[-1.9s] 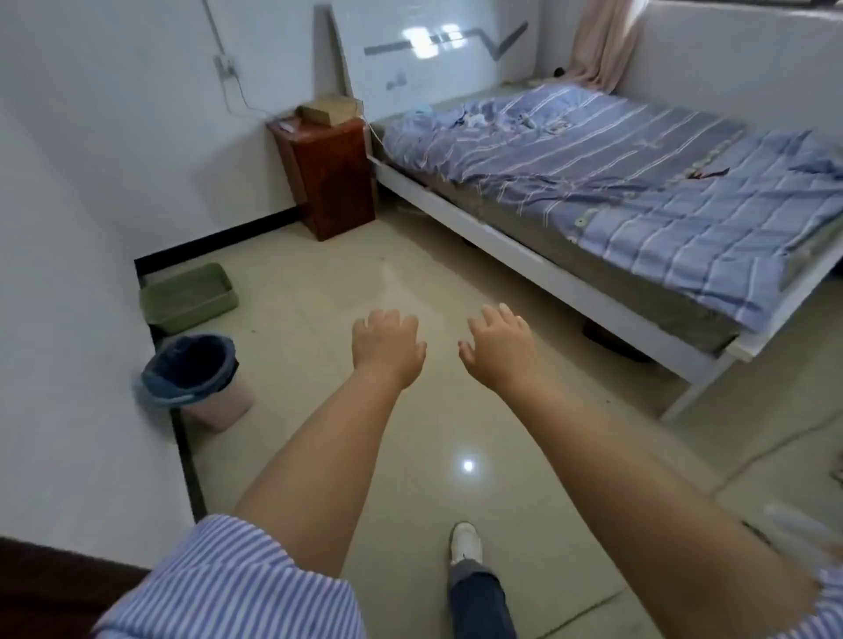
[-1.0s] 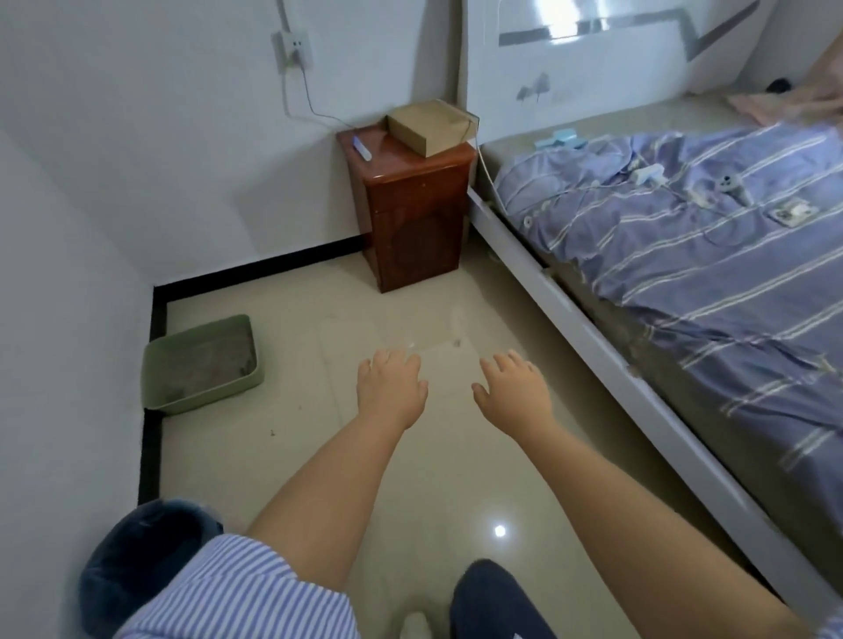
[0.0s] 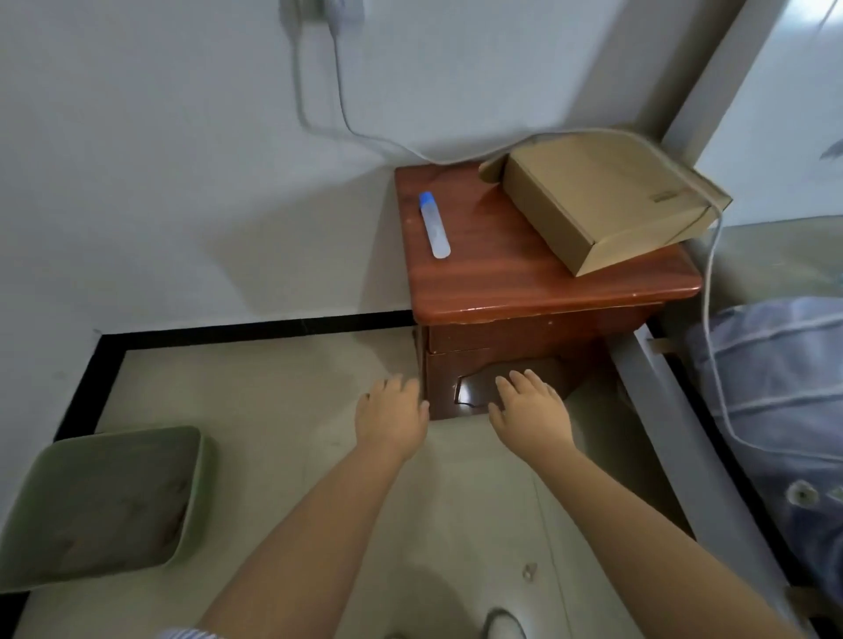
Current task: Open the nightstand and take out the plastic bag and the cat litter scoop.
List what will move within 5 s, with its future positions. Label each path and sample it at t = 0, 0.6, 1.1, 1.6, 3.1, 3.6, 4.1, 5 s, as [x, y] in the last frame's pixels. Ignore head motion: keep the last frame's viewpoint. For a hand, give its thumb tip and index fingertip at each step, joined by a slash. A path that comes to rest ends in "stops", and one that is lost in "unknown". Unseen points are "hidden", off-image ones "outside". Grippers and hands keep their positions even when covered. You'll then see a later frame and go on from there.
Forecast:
red-brown wooden nightstand door: [507, 374] [514, 372] [514, 397] [587, 479] [579, 413] stops
translucent plastic bag with red print: hidden hidden hidden [486, 409] [450, 369] [456, 400] [468, 411] [444, 448]
white slotted litter scoop: hidden hidden hidden [498, 345] [498, 345] [498, 345] [498, 345] [481, 380]
left hand: [423, 396]/[412, 381] [424, 364]/[425, 347] [421, 401]/[440, 400] [601, 431]/[628, 415] [424, 397]/[427, 387] [443, 417]/[448, 398] [465, 407]/[476, 388] [411, 434]/[414, 418]
right hand: [490, 396]/[497, 365] [478, 384]/[481, 362] [480, 370]/[492, 368] [605, 492]/[605, 481] [460, 371]/[472, 350] [487, 418]/[483, 422] [501, 421]/[497, 420] [504, 397]/[508, 392]

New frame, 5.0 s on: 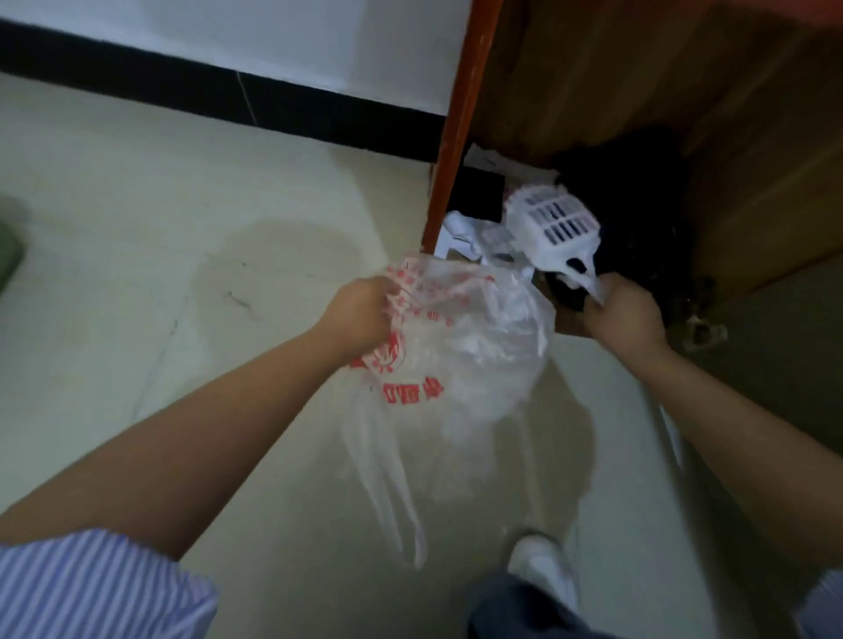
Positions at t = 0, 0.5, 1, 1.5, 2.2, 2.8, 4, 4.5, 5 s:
red-brown wooden nightstand door: [777, 375] [777, 375] [777, 375] [777, 375] [777, 375] outside [733, 261] [695, 126] hidden
translucent plastic bag with red print: [448, 349] [60, 427] outside outside hidden hidden hidden hidden outside
white slotted litter scoop: [561, 244] [212, 301] outside outside outside stops
left hand: [380, 309]/[396, 282] [6, 391]/[26, 352] outside outside [108, 199]/[137, 157] unknown
right hand: [595, 296]/[602, 292] [262, 356]/[280, 343] outside outside [248, 196]/[272, 145] unknown

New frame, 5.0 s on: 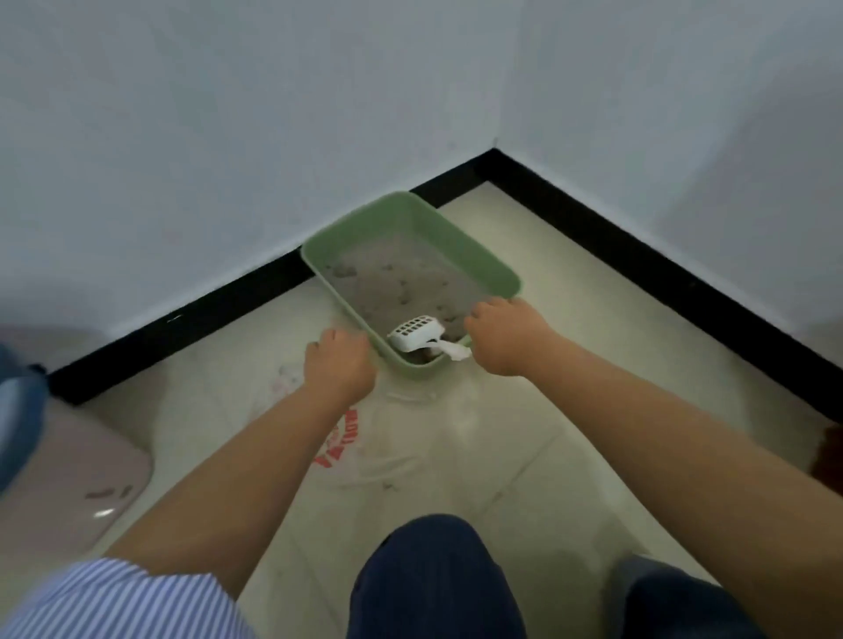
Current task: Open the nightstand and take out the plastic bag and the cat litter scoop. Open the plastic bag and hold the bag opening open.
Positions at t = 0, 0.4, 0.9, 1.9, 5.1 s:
translucent plastic bag with red print: [332, 428] [298, 416] [304, 423] [249, 414] [254, 386]
left hand: [361, 357]/[358, 338] [333, 441]/[314, 440] [332, 470]/[304, 479] [221, 466]/[238, 480] [245, 455]/[241, 450]
right hand: [471, 338]/[465, 323] [361, 413]/[349, 398] [362, 415]/[334, 408] [305, 388]/[305, 391] [289, 366]/[273, 368]

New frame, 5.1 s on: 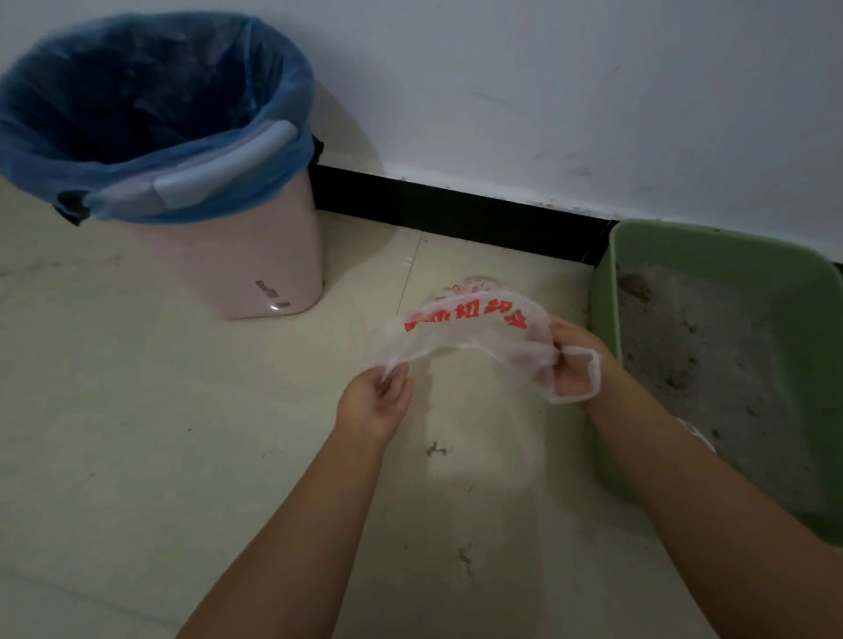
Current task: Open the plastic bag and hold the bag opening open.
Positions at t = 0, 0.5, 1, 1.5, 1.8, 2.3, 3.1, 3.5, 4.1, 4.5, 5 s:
translucent plastic bag with red print: [468, 327] [485, 341] [488, 384] [517, 371] [500, 392] [486, 392] [479, 381] [477, 365] [476, 361] [468, 389] [505, 361]
white slotted litter scoop: [697, 435] [697, 435] [697, 435] [697, 435] [697, 435] [697, 435] [697, 435] [697, 435] [697, 435] [697, 435] [707, 452]
left hand: [394, 378]/[397, 372] [373, 383]/[373, 355] [372, 381]/[344, 375] [446, 374]/[438, 393] [466, 412]/[452, 399] [407, 359]/[423, 370] [438, 330]/[451, 362] [396, 321]/[412, 319] [394, 308]/[412, 310] [425, 347]/[412, 336] [481, 354]/[449, 315]
right hand: [517, 341]/[505, 328] [628, 304]/[642, 297] [575, 336]/[570, 350] [555, 332]/[547, 353] [553, 333]/[543, 354] [548, 345]/[539, 365] [533, 354]/[536, 328] [547, 318]/[602, 293] [570, 387]/[573, 325] [559, 311]/[561, 340] [670, 488]/[690, 463]

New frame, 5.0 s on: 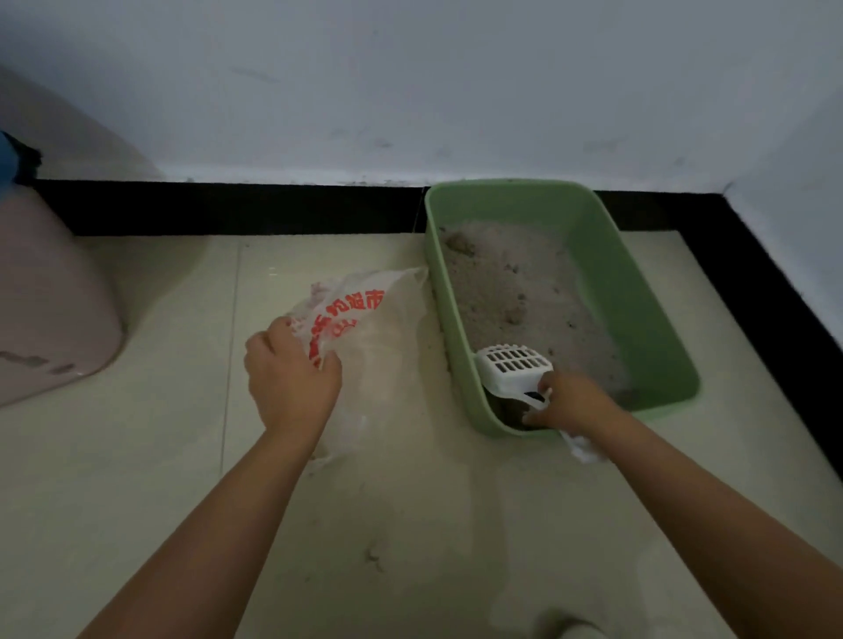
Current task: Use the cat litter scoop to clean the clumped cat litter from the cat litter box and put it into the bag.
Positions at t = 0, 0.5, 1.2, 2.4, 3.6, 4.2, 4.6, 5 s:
white slotted litter scoop: [527, 382] [637, 329] [640, 361] [553, 346] [515, 321] [400, 321] [505, 276] [638, 363]
left hand: [326, 352]/[280, 321] [494, 373]/[480, 375] [501, 386]/[482, 390] [500, 409]/[476, 394] [334, 361]/[297, 325] [311, 341]/[320, 368] [349, 349]/[340, 332] [505, 399]/[481, 401]
right hand: [524, 416]/[535, 388] [665, 349]/[667, 349] [671, 363]/[688, 379] [550, 354]/[571, 375] [535, 346]/[546, 365] [429, 346]/[425, 345] [537, 292]/[556, 314] [640, 339]/[670, 356]

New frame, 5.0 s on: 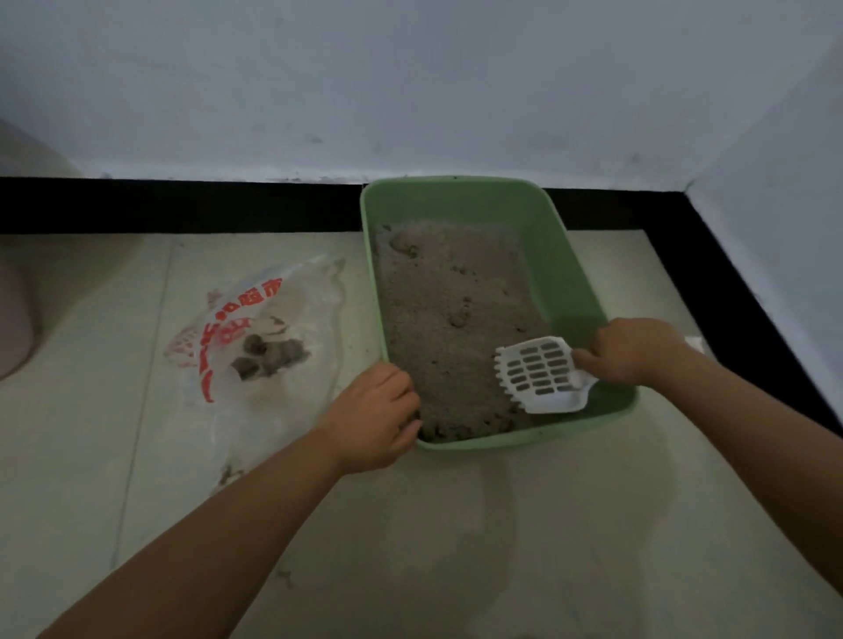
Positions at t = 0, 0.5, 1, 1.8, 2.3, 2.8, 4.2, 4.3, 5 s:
translucent plastic bag with red print: [263, 356] [263, 356] [263, 356] [263, 356] [272, 360] [252, 350] [272, 336] stops
white slotted litter scoop: [556, 372] [490, 394] [465, 400] [474, 339] [397, 314] [271, 332] [476, 301] [476, 294] [499, 270]
left hand: [419, 409]/[398, 410] [429, 422]/[411, 400] [416, 417]/[391, 376] [315, 349]/[294, 324] [219, 327]/[230, 348] [204, 338]/[206, 349] [398, 368]/[387, 366] [397, 367]/[387, 364] [401, 369]/[394, 362]
right hand: [568, 345]/[601, 363] [508, 372]/[546, 390] [483, 382]/[505, 411] [505, 324]/[515, 373] [426, 296]/[424, 358] [308, 355]/[308, 349] [480, 301]/[483, 325] [477, 293]/[483, 317] [508, 302]/[529, 324]

